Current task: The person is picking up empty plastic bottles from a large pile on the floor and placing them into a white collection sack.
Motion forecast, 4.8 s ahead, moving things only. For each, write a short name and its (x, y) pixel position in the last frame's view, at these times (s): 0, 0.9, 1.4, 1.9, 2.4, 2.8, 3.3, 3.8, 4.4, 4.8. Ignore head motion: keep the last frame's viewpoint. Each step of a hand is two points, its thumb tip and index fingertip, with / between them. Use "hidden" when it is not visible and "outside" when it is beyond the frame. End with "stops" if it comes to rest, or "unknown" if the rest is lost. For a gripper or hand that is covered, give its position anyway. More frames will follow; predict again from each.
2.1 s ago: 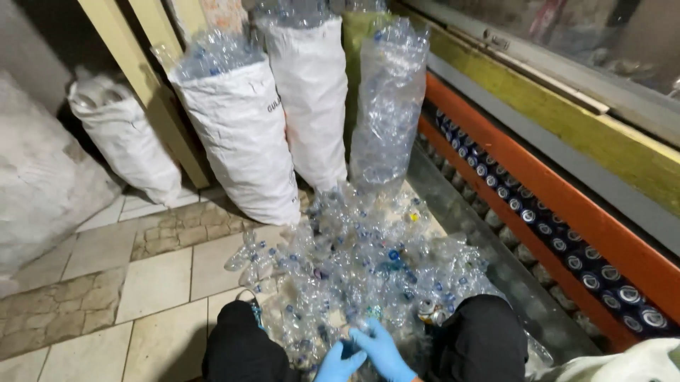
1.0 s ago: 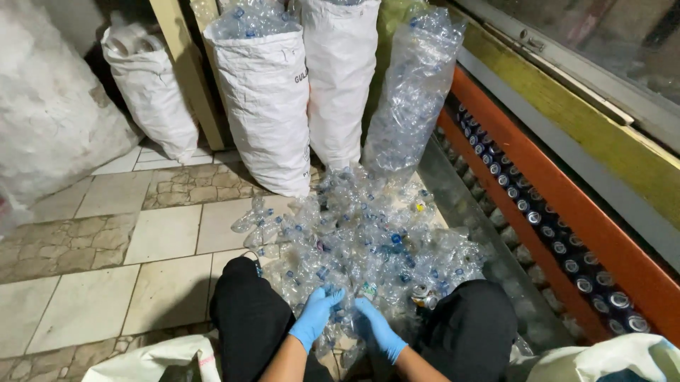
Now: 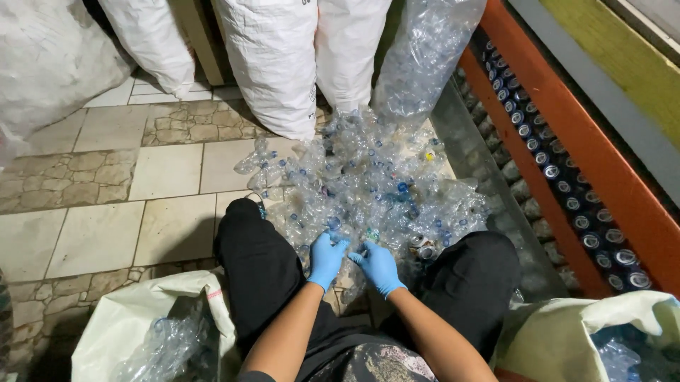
small clear plastic bottle: (352, 265) (358, 263) (357, 267) (359, 257) (361, 255) (356, 259) (349, 248) (263, 269) (163, 340) (147, 349)
left hand: (347, 238)/(340, 240) (346, 225)/(365, 244) (354, 244)/(366, 250) (363, 257)/(364, 235) (367, 253)/(365, 234) (353, 239)/(357, 234) (339, 227)/(347, 232) (273, 266)/(257, 243) (182, 341)/(124, 332) outside
right hand: (349, 255)/(360, 254) (362, 253)/(363, 245) (367, 260)/(355, 236) (355, 250)/(361, 232) (358, 252)/(360, 234) (351, 244)/(352, 232) (342, 231)/(344, 226) (309, 229)/(297, 217) (335, 227)/(324, 221) (281, 226)/(271, 215)

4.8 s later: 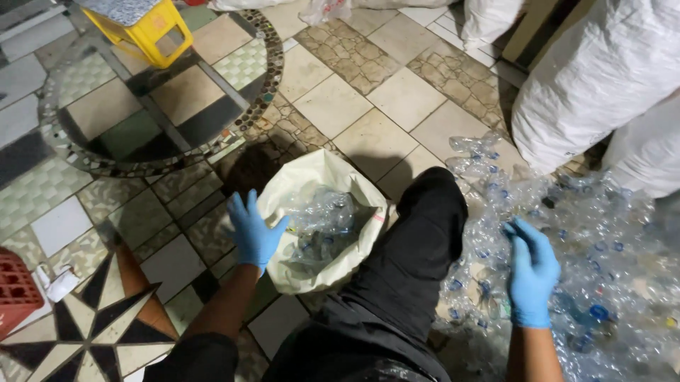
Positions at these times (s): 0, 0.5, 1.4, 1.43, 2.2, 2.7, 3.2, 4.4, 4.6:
open cream-white collection sack: (319, 221) (324, 225) (312, 228) (313, 226) (317, 202) (323, 189) stops
left hand: (291, 219)/(254, 192) (273, 226)/(266, 230) (247, 208)/(246, 210) (248, 208)/(245, 210) (222, 204)/(216, 191) (299, 189)/(277, 151) (561, 251)/(565, 235) (550, 264)/(540, 256) (552, 266)/(541, 257)
right hand: (512, 241)/(514, 224) (379, 193)/(378, 197) (391, 183)/(401, 187) (386, 183)/(397, 184) (403, 177)/(404, 159) (540, 194)/(560, 164) (581, 300)/(597, 293) (542, 334)/(535, 348) (539, 329)/(534, 349)

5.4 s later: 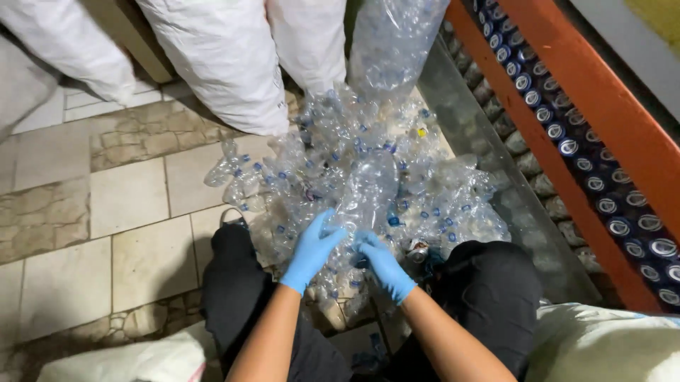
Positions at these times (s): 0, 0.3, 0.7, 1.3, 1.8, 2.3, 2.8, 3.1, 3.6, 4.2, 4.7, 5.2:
large clear plastic bottle: (364, 202) (367, 260) (373, 260) (357, 282) (330, 291) (332, 284) (367, 249) (369, 247) (371, 257) (371, 256) (370, 257) (346, 247)
left hand: (347, 226)/(331, 208) (344, 278)/(353, 266) (355, 280)/(362, 266) (346, 264)/(343, 266) (316, 266)/(313, 271) (305, 258)/(313, 259) (366, 283)/(344, 211) (370, 255)/(353, 227) (368, 238)/(344, 242) (359, 223)/(350, 238) (357, 224)/(352, 239) (326, 224)/(306, 230)
right hand: (352, 244)/(351, 238) (402, 227)/(381, 201) (386, 224)/(388, 211) (343, 270)/(354, 244) (337, 323)/(323, 268) (338, 312)/(331, 255) (371, 287)/(365, 231) (370, 268)/(365, 228) (374, 231)/(362, 223) (369, 218)/(367, 231) (368, 215)/(365, 231) (392, 196)/(366, 206)

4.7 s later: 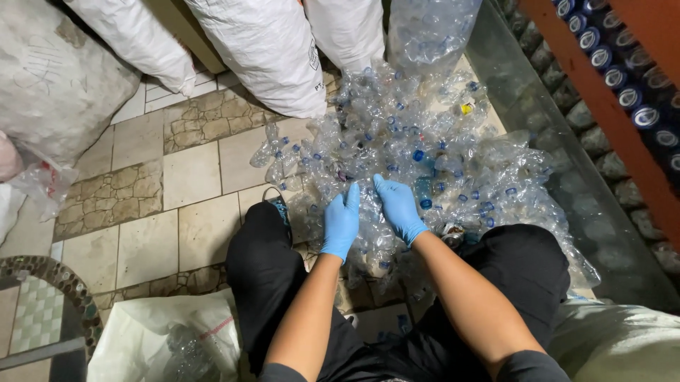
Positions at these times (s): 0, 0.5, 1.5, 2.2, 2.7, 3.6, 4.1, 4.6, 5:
large clear plastic bottle: (370, 221) (336, 206) (172, 373) hidden hidden hidden outside outside hidden
plastic cup with green label: (394, 224) (394, 224) (394, 224) (394, 224) (394, 224) (362, 179) (191, 273) outside hidden
left hand: (358, 188)/(358, 204) (318, 186)/(309, 194) (127, 380)/outside (259, 199)/(254, 192) (341, 154)/(338, 153) (351, 200)/(344, 152) (198, 297)/(157, 268) (151, 369)/(98, 361) (181, 315)/(146, 288)
right hand: (375, 181)/(374, 197) (393, 159)/(370, 171) (360, 215)/(359, 225) (378, 227)/(384, 223) (389, 247)/(394, 242) (359, 182)/(355, 174) (360, 189)/(348, 187) (357, 194)/(346, 193) (355, 188)/(344, 188)

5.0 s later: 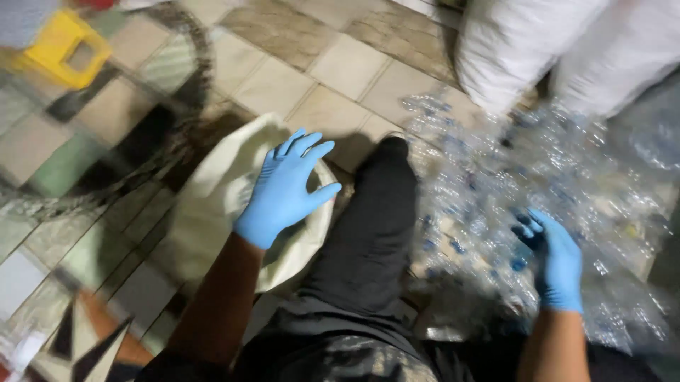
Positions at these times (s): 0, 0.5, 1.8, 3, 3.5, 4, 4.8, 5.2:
blue-tinted plastic bottle: (527, 259) (527, 259) (555, 211) (544, 241) (540, 240) (539, 240) (557, 240) (533, 229)
left hand: (335, 189)/(329, 145) (527, 190)/(536, 170) (553, 208)/(563, 166) (583, 232)/(553, 248) (575, 250)/(555, 247) (571, 262)/(542, 262) (587, 265)/(560, 264) (556, 245)/(550, 250)
right hand: (547, 220)/(532, 209) (611, 217)/(603, 212) (621, 194)/(605, 200) (651, 191)/(609, 171) (607, 179)/(598, 188) (606, 183)/(591, 187) (634, 173)/(609, 188) (588, 174)/(576, 187)

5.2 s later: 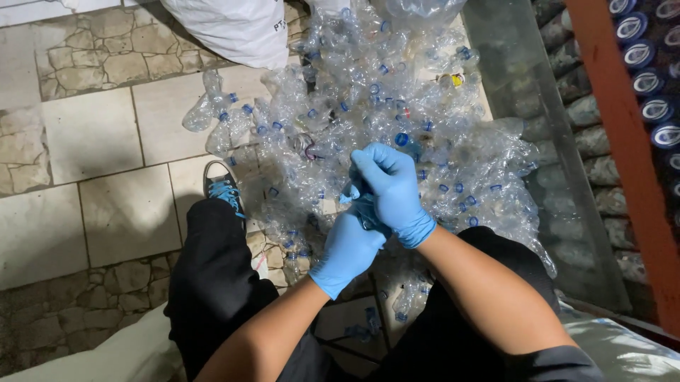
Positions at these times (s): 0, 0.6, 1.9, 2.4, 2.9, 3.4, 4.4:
blue-tinted plastic bottle: (367, 210) (326, 262) outside hidden hidden hidden hidden
crumpled clear bottle with blue neck: hidden hidden hidden hidden hidden (359, 159) (363, 231)
left hand: (388, 228)/(387, 239) (355, 305)/(343, 304) outside (262, 273)/(246, 251) (326, 172)/(317, 165) (331, 170)/(323, 160) (373, 239)/(385, 234)
right hand: (360, 153)/(359, 175) (387, 138)/(367, 147) unknown

